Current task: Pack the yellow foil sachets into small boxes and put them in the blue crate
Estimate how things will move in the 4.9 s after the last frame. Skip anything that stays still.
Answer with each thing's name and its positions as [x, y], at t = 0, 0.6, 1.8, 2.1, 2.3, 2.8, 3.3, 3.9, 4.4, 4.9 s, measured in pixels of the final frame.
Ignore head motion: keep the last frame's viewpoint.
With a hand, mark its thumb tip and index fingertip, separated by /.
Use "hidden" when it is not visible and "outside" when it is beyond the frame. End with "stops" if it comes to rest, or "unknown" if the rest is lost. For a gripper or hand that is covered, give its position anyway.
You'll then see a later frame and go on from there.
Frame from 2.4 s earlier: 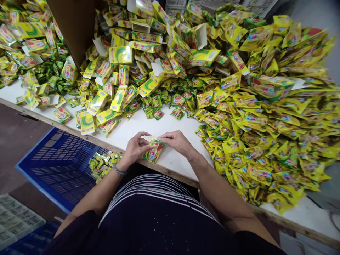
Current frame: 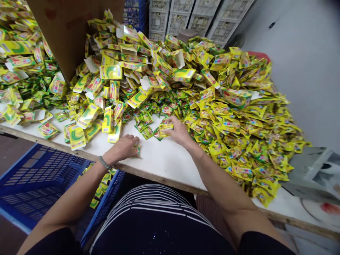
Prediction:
small yellow-green box: [135, 150] [138, 153] [142, 148] [143, 149] [144, 151] [146, 151] [144, 148] [144, 148] [143, 147] [142, 142]
yellow foil sachet: [166, 127] [152, 140] [152, 136] [151, 140] [152, 142] [152, 142] hidden hidden hidden hidden
small green sachet: [159, 134] [151, 146] [155, 134] [154, 136] [155, 138] [155, 138] hidden hidden hidden hidden
left hand: [138, 154]/[138, 145] [147, 148]/[144, 145] [150, 142]/[145, 138] [150, 147]/[148, 140] [151, 148]/[149, 141] [153, 149]/[153, 142] [150, 143]/[149, 136] [149, 142]/[147, 137] [149, 141]/[148, 136] [145, 134]/[139, 128]
right hand: [164, 129]/[165, 121] [152, 141]/[153, 134] [152, 135]/[157, 134] [151, 138]/[154, 137] [153, 141]/[155, 139] [153, 142]/[153, 139] [153, 136]/[153, 135] [150, 138]/[151, 135] [152, 137]/[153, 132] [150, 137]/[152, 131]

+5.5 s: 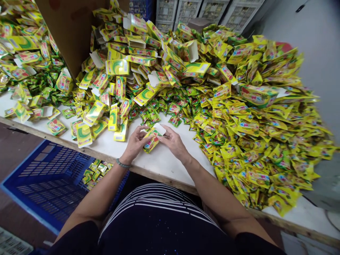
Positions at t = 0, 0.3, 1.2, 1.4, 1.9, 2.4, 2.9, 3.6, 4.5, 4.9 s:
small yellow-green box: [151, 142] [149, 144] [146, 145] [139, 146] hidden hidden hidden hidden hidden hidden
small yellow-green box: [114, 118] [114, 118] [114, 118] [114, 118] [114, 118] [114, 118] [114, 118] [114, 118] [148, 131] [161, 140]
small yellow-green box: [125, 108] [125, 108] [125, 108] [125, 108] [125, 108] [125, 108] [125, 108] [125, 108] [149, 122] [153, 124]
yellow foil sachet: hidden hidden hidden hidden [200, 122] [172, 130] [171, 129] [161, 131] [181, 121] [174, 128]
small green sachet: hidden hidden hidden hidden [148, 124] [156, 125] [155, 127] [157, 126] [170, 124] [172, 136]
yellow foil sachet: hidden hidden hidden hidden hidden [174, 141] [186, 142] stops
left hand: [154, 136]/[149, 129] [153, 135]/[149, 130] [153, 134]/[152, 131] [142, 139]/[141, 134] [134, 133]/[131, 135] [157, 133]/[154, 127] [160, 132]/[156, 125] [163, 132]/[154, 124] [150, 128]/[148, 124] [163, 134]/[160, 130]
right hand: [157, 137]/[157, 127] [155, 137]/[153, 135] [154, 141]/[149, 135] [151, 142]/[146, 140] [197, 125]/[197, 115] [168, 130]/[167, 129] [167, 129]/[169, 128] [158, 134]/[160, 129] [175, 124]/[177, 120] [171, 131]/[172, 129]

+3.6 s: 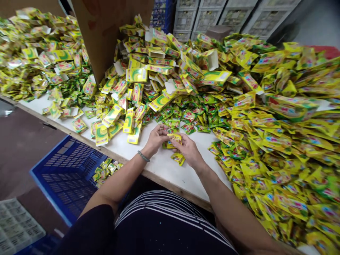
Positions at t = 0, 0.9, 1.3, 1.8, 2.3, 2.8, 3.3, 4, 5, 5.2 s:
small yellow-green box: [129, 120] [161, 136] [174, 146] [171, 148] [171, 148] [171, 141] [169, 145] [171, 148] [160, 155] [117, 161]
small yellow-green box: [140, 113] [164, 127] [168, 130] stops
yellow foil sachet: [175, 137] [196, 129] [188, 136] [184, 137] [180, 136] hidden hidden hidden hidden hidden
small green sachet: [171, 132] [185, 131] [186, 143] [184, 143] hidden hidden hidden hidden hidden hidden
left hand: [176, 138]/[168, 129] [164, 134]/[161, 129] [177, 141]/[174, 136] [178, 144]/[175, 139] [178, 142]/[177, 139] [174, 132]/[170, 127] [177, 136]/[171, 131] [178, 142]/[171, 133] [168, 143]/[165, 136] [129, 152]/[128, 145]
right hand: [172, 140]/[173, 135] [190, 131]/[192, 128] [185, 138]/[185, 136] [182, 137]/[182, 142] [180, 135]/[179, 139] [182, 135]/[181, 131] [176, 137]/[173, 141] [178, 137]/[175, 137] [167, 146]/[162, 141] [192, 133]/[188, 133]

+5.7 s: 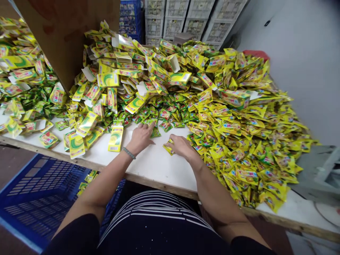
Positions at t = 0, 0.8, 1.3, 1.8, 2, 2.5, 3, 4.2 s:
small yellow-green box: [144, 131] [145, 143] [136, 144] [142, 142] [144, 141] [145, 152] [154, 151] [146, 164]
yellow foil sachet: [169, 147] [161, 132] [152, 133] [169, 132] [170, 132] [161, 141] [164, 138] [148, 153]
small green sachet: hidden [158, 136] [154, 137] [164, 136] [164, 136] [153, 143] [159, 143] hidden
left hand: [153, 141]/[153, 122] [143, 148]/[140, 140] [138, 142]/[136, 142] [147, 146]/[147, 142] [149, 145]/[146, 132] [150, 149]/[143, 146] [160, 149]/[156, 144] [153, 159]/[148, 154]
right hand: [166, 144]/[169, 143] [160, 133]/[163, 130] [153, 133]/[156, 134] [167, 130]/[172, 135] [168, 129]/[173, 135] [159, 136]/[163, 139] [159, 137]/[162, 138] [152, 147]/[149, 148]

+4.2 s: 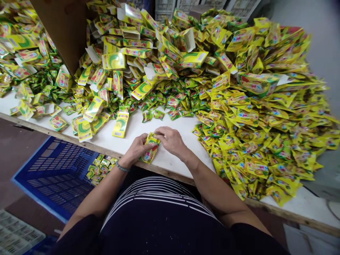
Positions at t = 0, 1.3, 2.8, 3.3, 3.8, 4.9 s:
small yellow-green box: [150, 149] [143, 150] [145, 153] hidden hidden hidden
yellow foil sachet: hidden hidden hidden [200, 123] [171, 133] [171, 138]
small green sachet: hidden hidden hidden [146, 116] [146, 117] [160, 130]
left hand: [158, 146]/[153, 141] [144, 144]/[141, 140] [147, 145]/[143, 135] unknown
right hand: [157, 135]/[154, 135] [148, 140]/[146, 133] [145, 145]/[140, 139] [202, 117]/[197, 115] [173, 125]/[171, 124] [168, 128]/[174, 130]

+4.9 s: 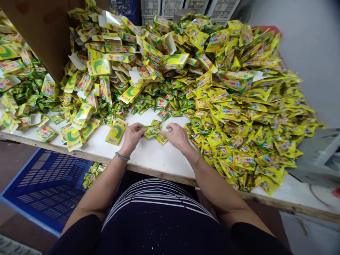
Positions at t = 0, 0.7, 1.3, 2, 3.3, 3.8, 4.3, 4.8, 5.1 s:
small yellow-green box: [116, 132] [116, 132] [116, 132] [140, 138] [152, 142] [147, 147] [148, 145] [147, 146] [146, 138]
yellow foil sachet: [162, 139] [157, 134] [158, 135] [165, 125] [161, 129] [153, 135] [153, 132] [150, 136] hidden
small green sachet: [150, 132] [152, 132] [152, 135] [156, 127] [156, 132] hidden hidden hidden hidden
left hand: [152, 128]/[146, 129] [153, 132]/[150, 133] [149, 135]/[143, 133] [145, 136]/[142, 133] [157, 140]/[155, 132] [155, 142]/[153, 135] [153, 139]/[151, 132] [153, 140]/[151, 133] [149, 130]/[143, 123]
right hand: [159, 129]/[165, 130] [152, 134]/[155, 129] [152, 135]/[154, 131] [159, 126]/[160, 122] [158, 125]/[163, 125] [155, 131]/[156, 130] [154, 130]/[161, 124] [151, 134]/[150, 132] [153, 129]/[153, 126]

